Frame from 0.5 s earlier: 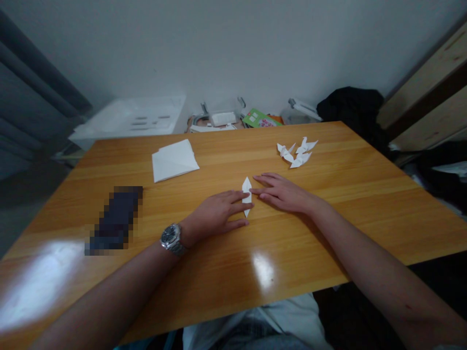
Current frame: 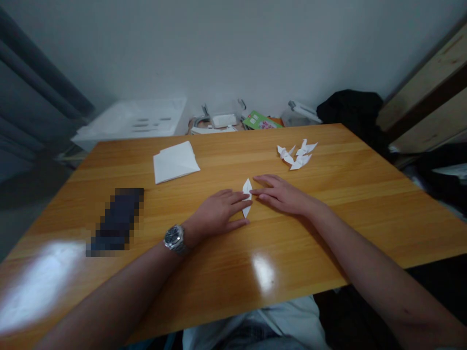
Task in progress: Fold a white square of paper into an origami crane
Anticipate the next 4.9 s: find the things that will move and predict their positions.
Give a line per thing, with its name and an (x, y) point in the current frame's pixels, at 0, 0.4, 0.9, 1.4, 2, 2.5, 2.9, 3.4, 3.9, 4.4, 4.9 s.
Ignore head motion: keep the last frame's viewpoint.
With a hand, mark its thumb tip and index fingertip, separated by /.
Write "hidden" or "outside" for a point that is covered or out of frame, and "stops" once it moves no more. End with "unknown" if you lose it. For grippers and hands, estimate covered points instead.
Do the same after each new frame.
left hand: (248, 222)/(253, 204) (247, 215)/(249, 201) (242, 207)/(243, 194) (240, 204)/(243, 195) (240, 202)/(243, 196) stops
right hand: (261, 197)/(251, 193) (259, 202)/(251, 195) (256, 204)/(249, 196) (255, 199)/(246, 194) (252, 200)/(246, 200) stops

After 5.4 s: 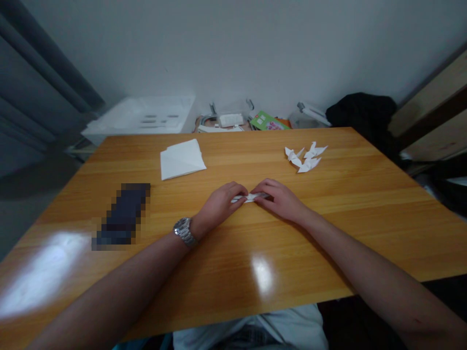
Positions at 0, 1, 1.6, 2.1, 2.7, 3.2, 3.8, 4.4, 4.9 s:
partly folded white origami paper: (250, 197) (249, 198) (249, 200) (250, 199) (249, 200) (250, 194) (251, 189) stops
left hand: (245, 198)/(247, 197) (248, 198)/(247, 199) (246, 197)/(245, 200) (248, 198)/(247, 199) (247, 198)/(246, 200) (244, 192)/(243, 189) (242, 188)/(240, 187) (238, 183)/(241, 185) (241, 186)/(238, 187)
right hand: (256, 198)/(252, 196) (253, 197)/(253, 198) (253, 198)/(254, 199) (254, 197)/(255, 198) (252, 198)/(253, 199) (257, 191)/(258, 192) (261, 187)/(261, 188) stops

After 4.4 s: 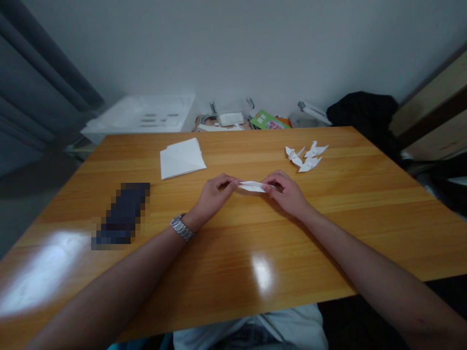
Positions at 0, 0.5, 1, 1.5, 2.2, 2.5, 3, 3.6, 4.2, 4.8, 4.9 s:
partly folded white origami paper: (252, 187) (252, 188) (255, 185) (252, 189) (252, 194) (253, 193) (253, 197) (253, 193) (254, 191) (255, 195) (255, 196)
left hand: (239, 182)/(241, 184) (242, 185)/(239, 186) (234, 178)/(237, 182) (241, 185)/(239, 186) (248, 194)/(247, 194) (246, 193)/(246, 193) (249, 195)/(249, 197) (246, 193)/(246, 194) (244, 191)/(245, 191) (249, 202)/(252, 200) (248, 200)/(251, 200)
right hand: (263, 185)/(264, 186) (262, 186)/(263, 188) (264, 184)/(266, 186) (262, 188)/(261, 188) (259, 194)/(258, 194) (260, 193)/(260, 191) (257, 195)/(257, 194) (262, 192)/(261, 190) (266, 189)/(264, 189) (263, 194)/(263, 195) (263, 194)/(263, 196)

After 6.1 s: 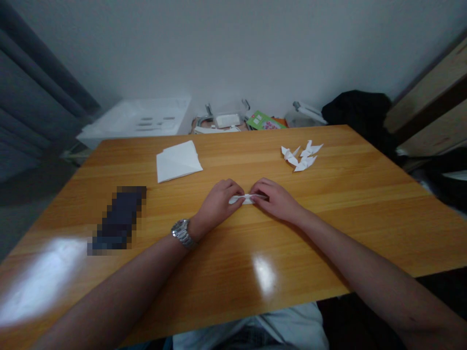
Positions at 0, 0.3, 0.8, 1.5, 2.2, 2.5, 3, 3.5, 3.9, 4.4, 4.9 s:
left hand: (244, 199)/(242, 198) (246, 199)/(244, 198) (245, 200)/(243, 200) (247, 205)/(249, 201) (252, 216)/(253, 200) (253, 221)/(257, 202) (253, 222)/(258, 202) (242, 209)/(255, 203) (244, 215)/(257, 207) (247, 215)/(257, 201) (250, 222)/(251, 205)
right hand: (252, 197)/(252, 198) (251, 197)/(251, 198) (250, 199)/(250, 200) (254, 197)/(252, 198) (260, 203)/(250, 194) (260, 202)/(250, 190) (259, 197)/(252, 182) (259, 197)/(252, 181) (255, 202)/(252, 181) (257, 202)/(251, 188) (258, 200)/(247, 195)

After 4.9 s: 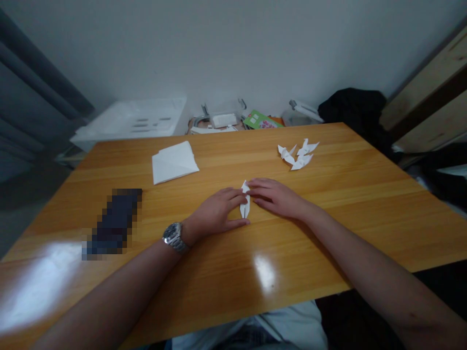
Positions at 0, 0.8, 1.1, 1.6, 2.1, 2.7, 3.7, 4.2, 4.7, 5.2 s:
left hand: (248, 222)/(249, 205) (238, 205)/(243, 201) (239, 200)/(239, 197) (241, 193)/(238, 195) (238, 188)/(235, 195) (229, 182)/(236, 193) (238, 187)/(235, 194) (242, 190)/(240, 196) stops
right hand: (255, 200)/(244, 195) (252, 200)/(247, 198) (252, 195)/(250, 196) (246, 201)/(245, 203) (245, 200)/(248, 206) (246, 199)/(248, 206) (244, 201)/(244, 208) (243, 203)/(243, 210) (243, 203)/(243, 213) (243, 203)/(247, 212)

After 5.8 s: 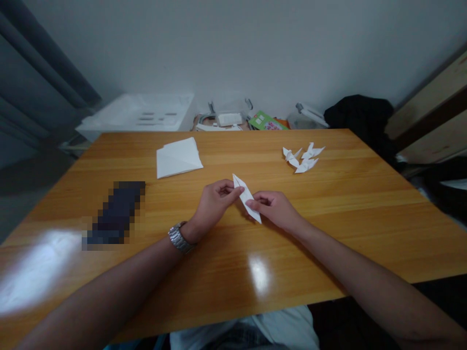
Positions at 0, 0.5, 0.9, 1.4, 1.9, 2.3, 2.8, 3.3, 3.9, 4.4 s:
left hand: (246, 190)/(241, 194) (250, 194)/(244, 198) (244, 189)/(237, 195) (245, 199)/(236, 204) (245, 201)/(234, 196) (245, 203)/(245, 190) (245, 204)/(246, 191) (245, 203)/(247, 191) (243, 198)/(248, 192) (247, 207)/(249, 200)
right hand: (246, 203)/(248, 209) (247, 202)/(248, 209) (248, 201)/(248, 211) (251, 200)/(252, 198) (250, 206)/(244, 201) (253, 203)/(247, 199) (252, 204)/(246, 200) (256, 206)/(247, 204) (255, 202)/(248, 199) (254, 203)/(248, 200)

